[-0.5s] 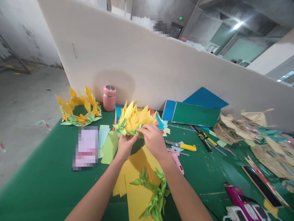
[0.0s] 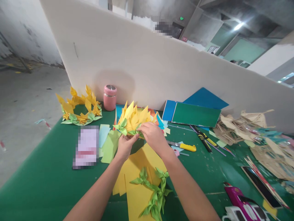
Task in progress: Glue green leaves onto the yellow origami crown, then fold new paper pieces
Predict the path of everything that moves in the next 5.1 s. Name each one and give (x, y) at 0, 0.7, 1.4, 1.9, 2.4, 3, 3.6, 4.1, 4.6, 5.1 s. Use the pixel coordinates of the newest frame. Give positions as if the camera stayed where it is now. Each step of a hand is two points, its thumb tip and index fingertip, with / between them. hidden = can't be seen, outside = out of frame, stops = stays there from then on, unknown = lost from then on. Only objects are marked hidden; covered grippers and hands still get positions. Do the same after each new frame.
yellow origami crown: (136, 118) (135, 119) (134, 119) (136, 119) (136, 120) (137, 120) (139, 121) (138, 121) (134, 120) (142, 122)
green origami leaf: (133, 131) (133, 132) (132, 133) (132, 132) (132, 133) (134, 131) (134, 134) (132, 128) (126, 127) (127, 123)
left hand: (140, 134)/(137, 126) (140, 135)/(136, 127) (139, 135)/(137, 129) (140, 134)/(137, 131) (139, 135)/(136, 134) (141, 136)/(139, 130) (142, 139)/(138, 135) (136, 135)/(131, 126) (136, 132)/(134, 126) (134, 129)/(135, 130)
right hand: (141, 130)/(136, 131) (141, 131)/(136, 134) (142, 132)/(136, 134) (139, 131)/(137, 135) (139, 132)/(136, 136) (142, 133)/(137, 133) (140, 134)/(136, 136) (153, 140)/(148, 136) (163, 153)/(158, 149) (176, 156)/(171, 155)

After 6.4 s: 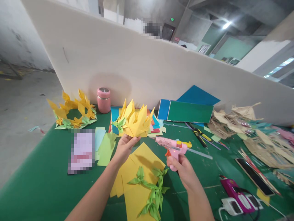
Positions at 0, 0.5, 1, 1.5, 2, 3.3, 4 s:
pink hot glue gun: (174, 149) (154, 147) (159, 141) (157, 147) (162, 141) (170, 152) (169, 154)
left hand: (138, 137)/(134, 136) (138, 137)/(136, 133) (139, 137)/(132, 139) (138, 137)/(134, 135) (138, 137)/(135, 133) (134, 134)/(129, 131) (134, 135)/(130, 130)
right hand: (167, 155)/(166, 153) (150, 151)/(149, 152) (155, 144)/(154, 144) (154, 150)/(152, 149) (158, 143)/(158, 144) (168, 153)/(171, 160) (140, 178)/(137, 181)

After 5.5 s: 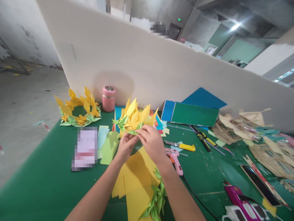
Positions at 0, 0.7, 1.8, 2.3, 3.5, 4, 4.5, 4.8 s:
green origami leaf: (134, 131) (135, 132) (134, 134) (134, 134) (137, 135) stops
left hand: (139, 137)/(134, 134) (138, 135)/(131, 137) (139, 136)/(133, 137) (138, 136)/(132, 137) (139, 136)/(132, 138) (138, 136)/(131, 138) (135, 132)/(130, 137) (135, 133)/(131, 138)
right hand: (139, 131)/(135, 133) (143, 129)/(136, 131) (141, 129)/(138, 134) stops

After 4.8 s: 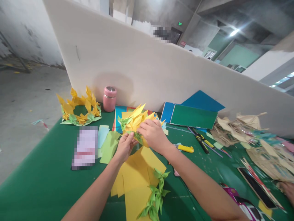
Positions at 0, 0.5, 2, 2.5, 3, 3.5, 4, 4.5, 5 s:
yellow origami crown: (138, 122) (138, 123) (137, 129) (139, 128) (140, 129) (140, 129) (142, 131) (141, 129) (145, 133)
pink hot glue gun: (175, 170) hidden (171, 156) (178, 153) (171, 155) (163, 156) (166, 155) (166, 161) (172, 161)
green origami leaf: (137, 136) (135, 131) (119, 135) (120, 134) (123, 134) (124, 134) (125, 134) (124, 133) (127, 135)
left hand: (135, 132)/(131, 138) (130, 129)/(129, 135) (140, 144)/(139, 137) (141, 144)/(140, 135) (143, 145)/(143, 136) (144, 146)/(145, 136) (144, 147)/(144, 140) (144, 145)/(145, 139) (145, 149)/(144, 143)
right hand: (141, 130)/(140, 134) (148, 129)/(141, 125) (174, 157)/(177, 157) (181, 164)/(182, 160) (162, 159)/(160, 157) (158, 161)/(155, 157) (160, 159)/(158, 156) (161, 162)/(157, 159) (165, 163)/(163, 163)

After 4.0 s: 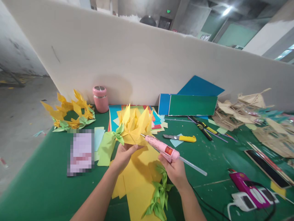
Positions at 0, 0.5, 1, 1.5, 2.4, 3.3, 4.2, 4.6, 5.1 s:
yellow origami crown: (136, 128) (135, 126) (139, 130) (138, 131) (140, 132) (140, 132) (134, 128) stops
pink hot glue gun: (164, 149) (164, 155) (171, 154) (176, 148) (170, 154) (177, 155) (168, 149) (173, 155) (173, 155)
left hand: (139, 144)/(140, 137) (139, 142)/(140, 136) (140, 147)/(141, 141) (140, 148)/(139, 139) (141, 150)/(141, 142) (141, 150)/(141, 141) (136, 144)/(133, 132) (136, 145)/(135, 132) (139, 146)/(136, 143)
right hand: (158, 154)/(157, 152) (160, 158)/(156, 155) (163, 158)/(162, 158) (168, 153)/(165, 158) (164, 158)/(161, 153) (169, 156)/(167, 153) (168, 149)/(172, 155) (174, 172)/(164, 174) (168, 164)/(164, 168)

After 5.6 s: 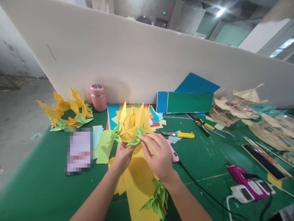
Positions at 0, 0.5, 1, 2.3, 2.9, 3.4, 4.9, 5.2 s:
left hand: (141, 144)/(137, 138) (140, 144)/(138, 139) (140, 143)/(137, 141) (139, 141)/(135, 130) (140, 141)/(138, 133) (140, 140)/(137, 139) (141, 140)/(139, 138) (138, 138)/(135, 141)
right hand: (146, 140)/(137, 136) (145, 141)/(136, 136) (142, 140)/(134, 138) (139, 131)/(138, 136) (141, 129)/(141, 134) (140, 129)/(141, 134) (143, 134)/(140, 139) (153, 138)/(149, 140)

